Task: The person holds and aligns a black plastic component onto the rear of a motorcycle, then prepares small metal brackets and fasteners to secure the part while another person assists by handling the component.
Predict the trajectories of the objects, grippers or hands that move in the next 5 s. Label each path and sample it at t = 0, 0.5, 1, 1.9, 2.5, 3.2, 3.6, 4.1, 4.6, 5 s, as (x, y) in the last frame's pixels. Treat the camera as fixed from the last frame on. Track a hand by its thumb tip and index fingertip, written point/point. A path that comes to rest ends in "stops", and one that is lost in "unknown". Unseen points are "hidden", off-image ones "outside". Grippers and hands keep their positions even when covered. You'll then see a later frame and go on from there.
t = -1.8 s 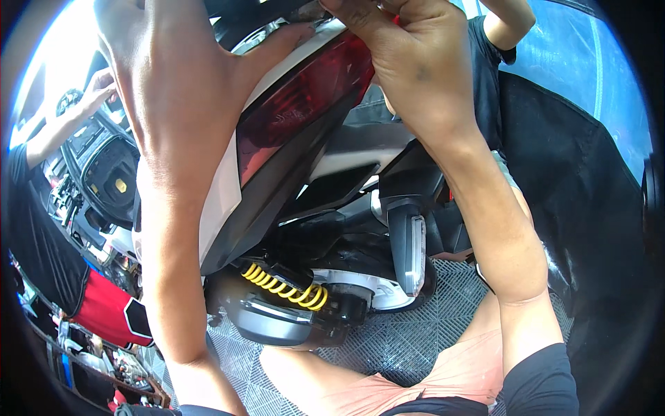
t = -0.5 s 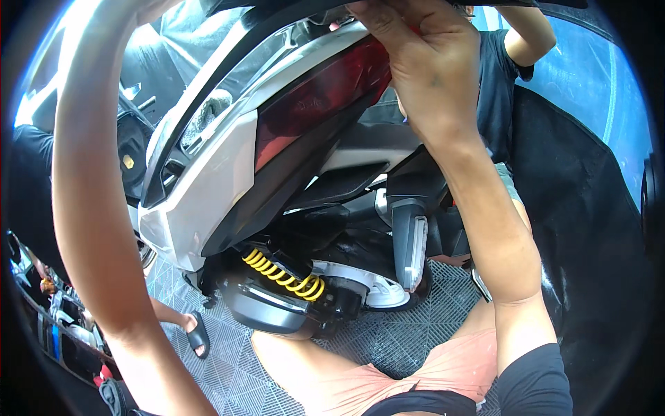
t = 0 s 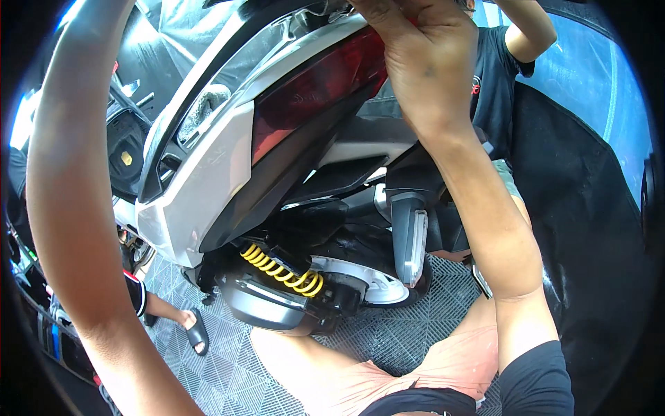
black plastic top-box base plate: (281, 5) outside hidden hidden outside hidden hidden outside outside (265, 5)
small bent silver metal bracket: hidden hidden hidden hidden hidden (473, 38) (437, 10) outside hidden hidden
right hand: outside outside outside (362, 1)/outside (469, 26)/(462, 16) (476, 64)/(469, 49) (430, 40)/(429, 27) (376, 14)/(376, 13) (394, 3)/outside outside/(345, 16)

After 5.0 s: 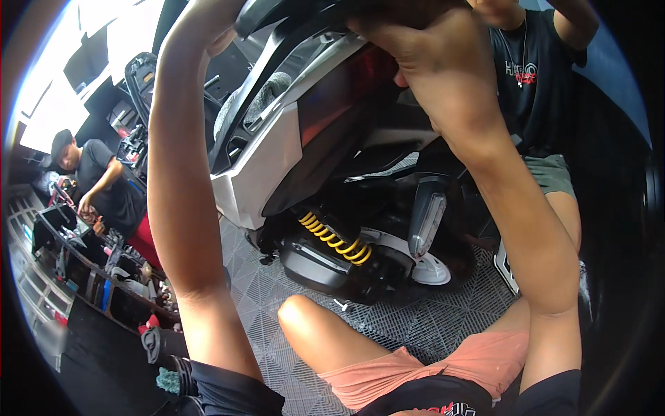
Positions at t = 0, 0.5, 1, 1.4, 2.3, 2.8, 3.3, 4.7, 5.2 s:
black plastic top-box base plate: (301, 10) outside hidden hidden outside outside outside outside outside
small bent silver metal bracket: hidden hidden (343, 25) hidden hidden (334, 26) (333, 25) (508, 94) (547, 255)
left hand: outside (323, 62)/outside (343, 43)/outside (260, 9)/outside (290, 37)/outside (298, 39)/(285, 1) (309, 40)/outside (303, 47)/outside (252, 49)/(224, 22)
right hand: (351, 11)/(363, 22) (344, 1)/outside outside outside outside (344, 26)/(364, 16) (338, 29)/(358, 16) (536, 104)/(506, 73) (544, 278)/(553, 235)

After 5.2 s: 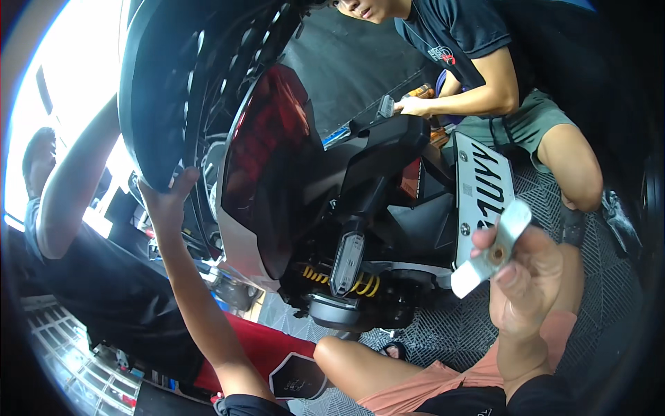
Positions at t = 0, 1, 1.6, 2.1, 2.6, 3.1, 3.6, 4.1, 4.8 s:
black plastic top-box base plate: (197, 73) (218, 60) (253, 69) (257, 70) (252, 66) (242, 65) (239, 67) (234, 71) (231, 75)
small bent silver metal bracket: (492, 250) (523, 247) (540, 214) (539, 197) (556, 200) (557, 203) (551, 201) (551, 204) (542, 208)
left hand: (194, 168)/(170, 152) (192, 170)/(180, 158) (216, 170)/(192, 131) (214, 172)/(189, 134) (210, 169)/(183, 144) (202, 170)/(184, 150) (195, 169)/(185, 154) (190, 173)/(174, 146) (190, 173)/(173, 148)
right hand: (495, 278)/(497, 221) (526, 264)/(525, 212) (549, 221)/(551, 188) (558, 194)/(551, 175) (575, 185)/(560, 170) (573, 193)/(560, 182) (566, 196)/(551, 174) (567, 195)/(551, 168) (558, 199)/(548, 175)

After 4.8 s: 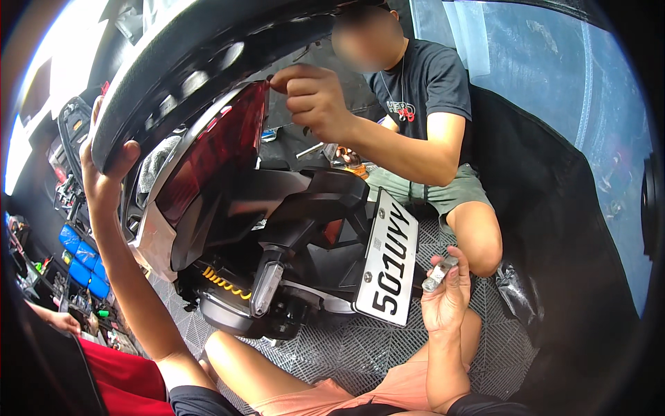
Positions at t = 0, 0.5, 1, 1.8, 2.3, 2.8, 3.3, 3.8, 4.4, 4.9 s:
black plastic top-box base plate: (210, 54) (210, 52) (214, 53) (227, 52) (233, 55) (232, 53) (233, 58) (235, 58) (234, 55) (205, 41)
small bent silver metal bracket: (439, 272) (435, 270) (439, 260) (437, 258) (438, 258) (438, 259) (439, 257) (436, 259) (437, 258) (445, 217)
left hand: (130, 145)/(120, 107) (130, 146)/(121, 108) (132, 146)/(128, 121) (136, 150)/(130, 120) (137, 154)/(130, 127) (138, 153)/(130, 125) (138, 154)/(129, 127) (139, 154)/(128, 124) (138, 152)/(129, 125) (120, 145)/(111, 133)
right hand: (456, 271)/(453, 249) (452, 268)/(450, 247) (453, 262)/(455, 239) (451, 258)/(454, 241) (452, 258)/(454, 241) (452, 257)/(453, 243) (452, 256)/(454, 243) (450, 258)/(451, 244) (451, 258)/(452, 242) (456, 221)/(469, 197)

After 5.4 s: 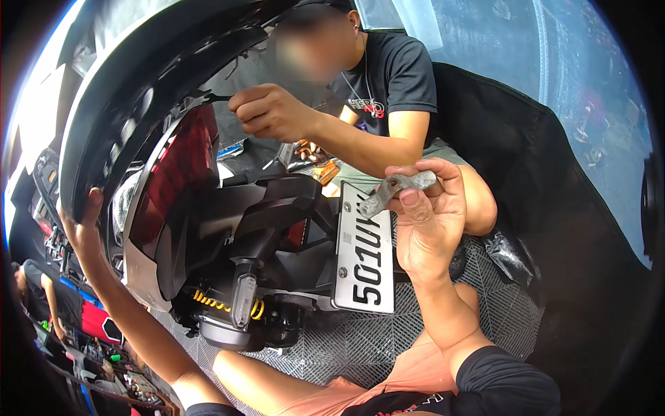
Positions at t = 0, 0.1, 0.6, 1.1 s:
black plastic top-box base plate: (151, 71) (146, 71) (139, 74) (140, 80)
small bent silver metal bracket: (395, 190) (394, 191) (386, 191) (367, 144)
right hand: (407, 197)/(421, 161) (407, 197)/(421, 161) (398, 198)/(413, 164) (376, 147)/(388, 125)

